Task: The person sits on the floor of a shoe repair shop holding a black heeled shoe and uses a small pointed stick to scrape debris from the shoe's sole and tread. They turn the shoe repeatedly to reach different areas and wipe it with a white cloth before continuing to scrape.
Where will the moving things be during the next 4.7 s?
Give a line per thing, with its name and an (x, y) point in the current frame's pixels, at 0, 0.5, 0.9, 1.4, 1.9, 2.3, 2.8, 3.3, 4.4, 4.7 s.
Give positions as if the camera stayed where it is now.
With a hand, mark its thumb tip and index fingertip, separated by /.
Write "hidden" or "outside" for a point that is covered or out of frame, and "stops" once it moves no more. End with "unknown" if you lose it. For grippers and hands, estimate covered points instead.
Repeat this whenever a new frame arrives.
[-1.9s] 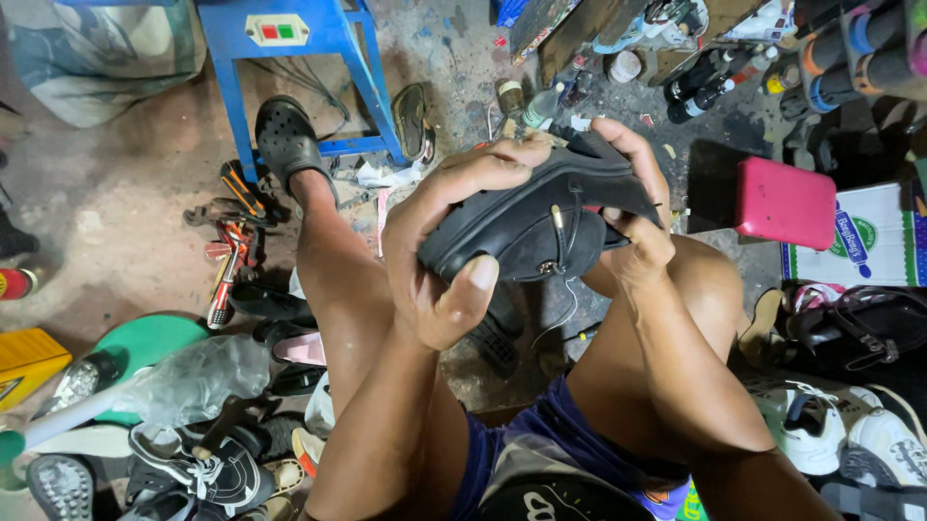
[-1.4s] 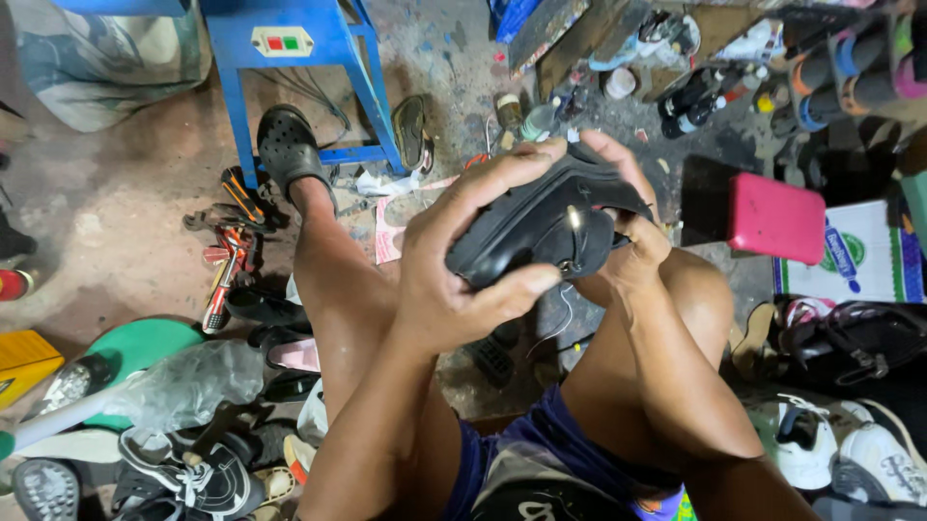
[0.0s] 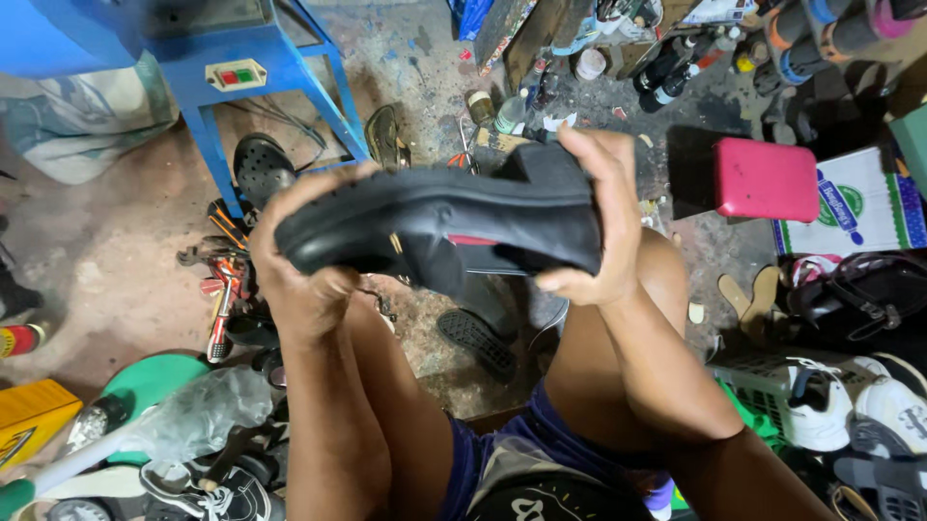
black heeled loafer: (442, 221) (412, 199) (400, 208) (401, 225) (390, 217) (361, 301) (398, 192) (362, 215) (428, 197) (437, 202)
thin wooden stick: hidden (502, 276) (493, 286) (486, 295) (469, 275) hidden hidden hidden (554, 209) (578, 193)
left hand: (346, 267)/(337, 170) (387, 182)/(320, 128) (372, 158)/(302, 136) (339, 167)/(335, 154) (338, 178)/(302, 148) (274, 360)/(252, 283) (456, 246)/(341, 197) (420, 246)/(371, 208) (476, 257)/(467, 210) (487, 259)/(485, 217)
right hand: (544, 276)/(562, 135) (489, 189)/(451, 238) (483, 194)/(444, 249) (474, 203)/(456, 267) (454, 214)/(433, 239) (453, 345)/(452, 225) (495, 202)/(472, 231) (430, 304)/(460, 205) (618, 188)/(577, 211) (579, 201)/(552, 190)

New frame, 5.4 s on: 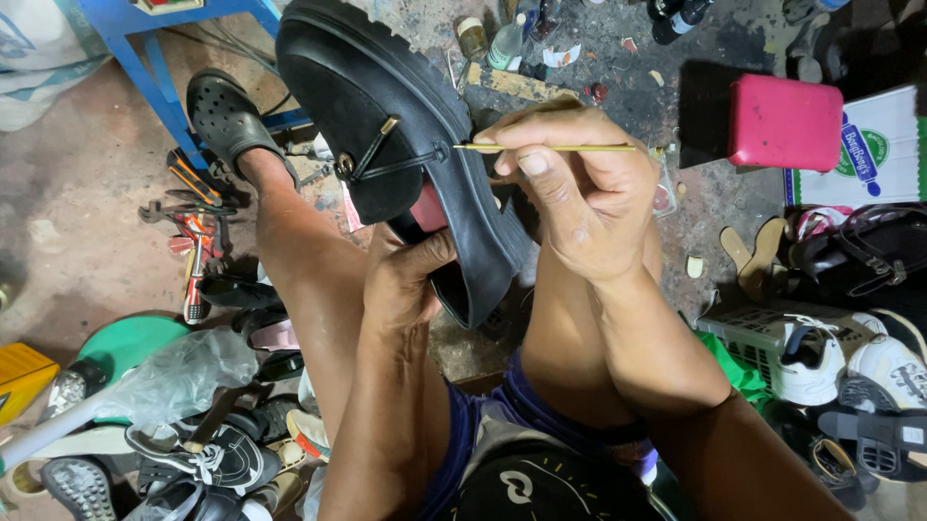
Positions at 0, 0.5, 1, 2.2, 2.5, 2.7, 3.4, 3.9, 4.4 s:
black heeled loafer: (406, 156) (379, 152) (346, 158) (310, 178) (322, 181) (362, 171) (486, 251) (472, 280) (499, 260)
thin wooden stick: (545, 148) (522, 180) (495, 211) (460, 201) (486, 189) (512, 161) (521, 203) (639, 167) (663, 225)
left hand: (461, 231)/(454, 181) (433, 221)/(418, 163) (362, 201)/(288, 128) (335, 221)/(308, 143) (363, 216)/(351, 144) (376, 184)/(400, 152) (470, 285)/(466, 184) (510, 311)/(459, 212) (525, 265)/(470, 183)
right hand: (529, 151)/(511, 140) (499, 184)/(486, 176) (469, 215)/(462, 207) (371, 316)/(446, 229) (384, 292)/(469, 225) (409, 271)/(496, 207) (475, 325)/(531, 233) (648, 212)/(604, 215) (686, 228)/(648, 216)

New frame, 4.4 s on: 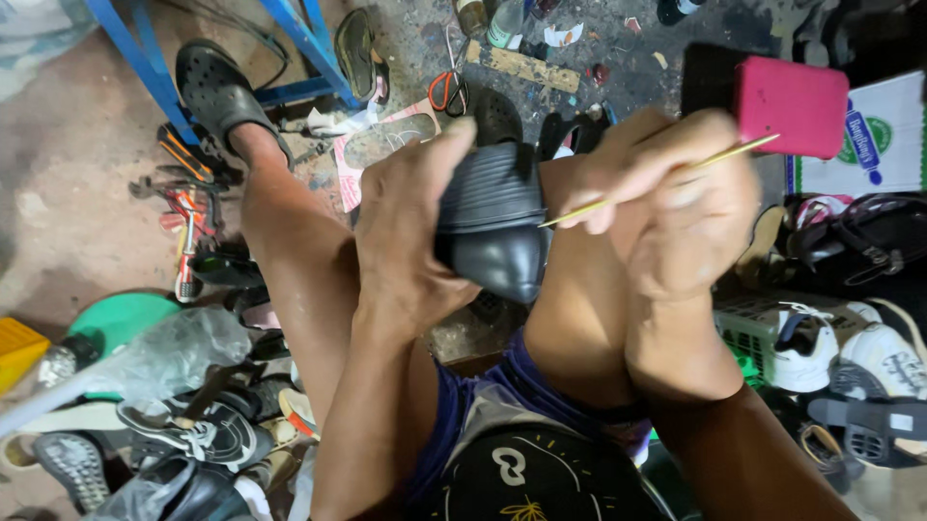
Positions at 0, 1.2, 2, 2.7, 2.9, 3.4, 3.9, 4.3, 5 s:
black heeled loafer: (490, 220) (478, 226) (440, 217) (454, 231) (462, 227) (461, 219) (460, 215) (467, 212) (463, 225)
thin wooden stick: (659, 178) (592, 199) (535, 144) hidden hidden hidden hidden hidden hidden
left hand: (516, 228)/(459, 135) (519, 229)/(441, 131) (441, 174)/(436, 115) (431, 193)/(387, 143) (432, 195)/(407, 142) (469, 217)/(410, 140) (474, 233)/(410, 154) (479, 239)/(416, 160) (405, 251)/(391, 132)
right hand: (682, 179)/(644, 172) (591, 197)/(568, 202) (473, 209)/(474, 128) (492, 175)/(485, 148) (505, 153)/(497, 140) (488, 161)/(503, 124) (501, 165)/(503, 135) (502, 181)/(511, 134) (501, 181)/(492, 135)

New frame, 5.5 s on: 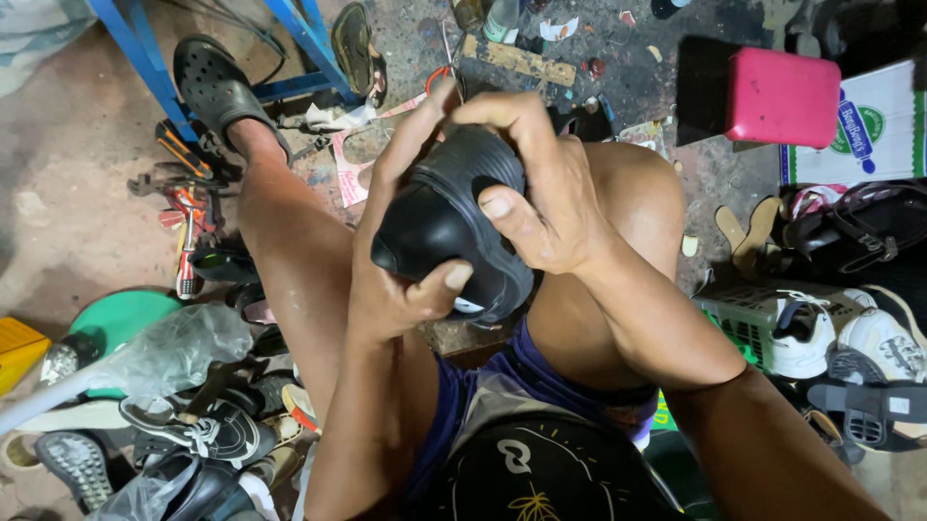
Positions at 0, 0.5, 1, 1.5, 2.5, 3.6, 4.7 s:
black heeled loafer: (456, 220) (442, 216) (443, 208) (439, 212) (494, 230) (502, 261) (479, 222)
thin wooden stick: hidden (519, 150) (523, 150) (544, 161) (582, 218) (564, 220) (579, 219)
left hand: (473, 273)/(425, 118) (471, 257)/(435, 140) (484, 233)/(436, 139) (486, 248)/(424, 142) (510, 238)/(496, 167) (516, 248)/(512, 173) (523, 241)/(413, 120)
right hand: (489, 197)/(480, 125) (456, 215)/(485, 151) (467, 190)/(479, 148) (534, 157)/(528, 150) (645, 211)/(591, 204) (557, 214)/(554, 210) (605, 207)/(580, 202)

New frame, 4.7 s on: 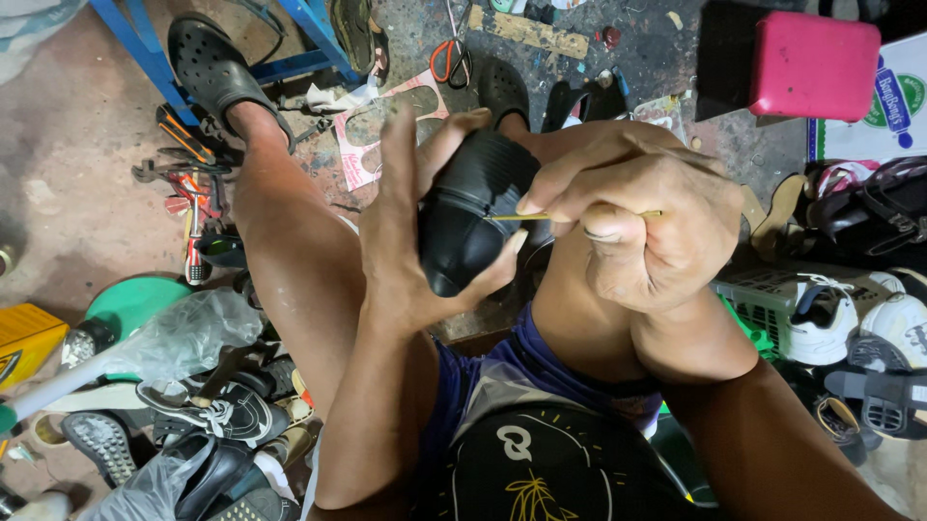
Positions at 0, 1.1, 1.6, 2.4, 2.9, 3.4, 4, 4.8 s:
black heeled loafer: (471, 214) (468, 203) (461, 201) (430, 214) (424, 212) (391, 199) (400, 200) (438, 180)
thin wooden stick: (572, 216) (548, 221) (534, 219) (431, 204) (434, 213) (482, 223) (485, 221) (547, 195)
left hand: (520, 232)/(393, 105) (521, 236)/(403, 86) (512, 223)/(427, 94) (394, 171)/(384, 93) (384, 170)/(371, 99) (331, 161)/(320, 89) (349, 158)/(338, 91) (468, 192)/(418, 117)
right hand: (599, 205)/(575, 195) (574, 211)/(565, 207) (572, 227)/(560, 201) (468, 222)/(467, 200) (475, 219)/(470, 210) (489, 220)/(491, 211) (481, 214)/(488, 213) (589, 189)/(563, 175)

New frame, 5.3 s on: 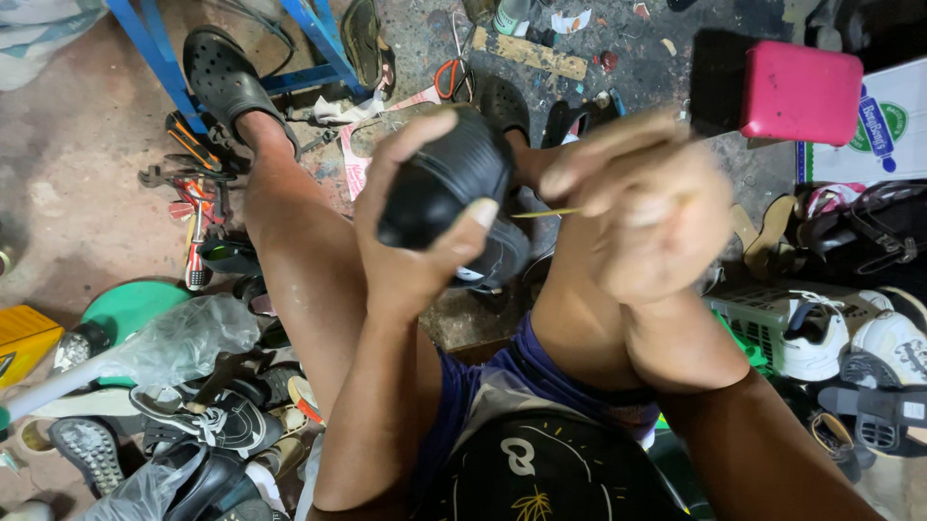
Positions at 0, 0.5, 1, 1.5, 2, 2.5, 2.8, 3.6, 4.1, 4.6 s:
black heeled loafer: (452, 188) (337, 183) (312, 180) (297, 100) (270, 121) (373, 131) (386, 123) (306, 124) (286, 140) (310, 150)
thin wooden stick: (577, 211) hidden hidden hidden hidden (584, 181) (566, 159) (503, 203) (487, 223) (455, 173)
left hand: (483, 210)/(437, 135) (257, 164)/(230, 100) (188, 173)/(219, 122) (333, 183)/(324, 113) (301, 191)/(343, 119) (403, 191)/(427, 146) (413, 180)/(425, 149) (321, 148)/(366, 126) (282, 150)/(311, 124) (305, 152)/(348, 123)
right hand: (642, 184)/(613, 187) (454, 271)/(475, 177) (435, 242)/(463, 203) (433, 218)/(455, 192) (477, 230)/(480, 206) (621, 138)/(576, 186) (526, 178)/(520, 166) (467, 211)/(461, 203) (454, 226)/(438, 220) (402, 232)/(433, 151)

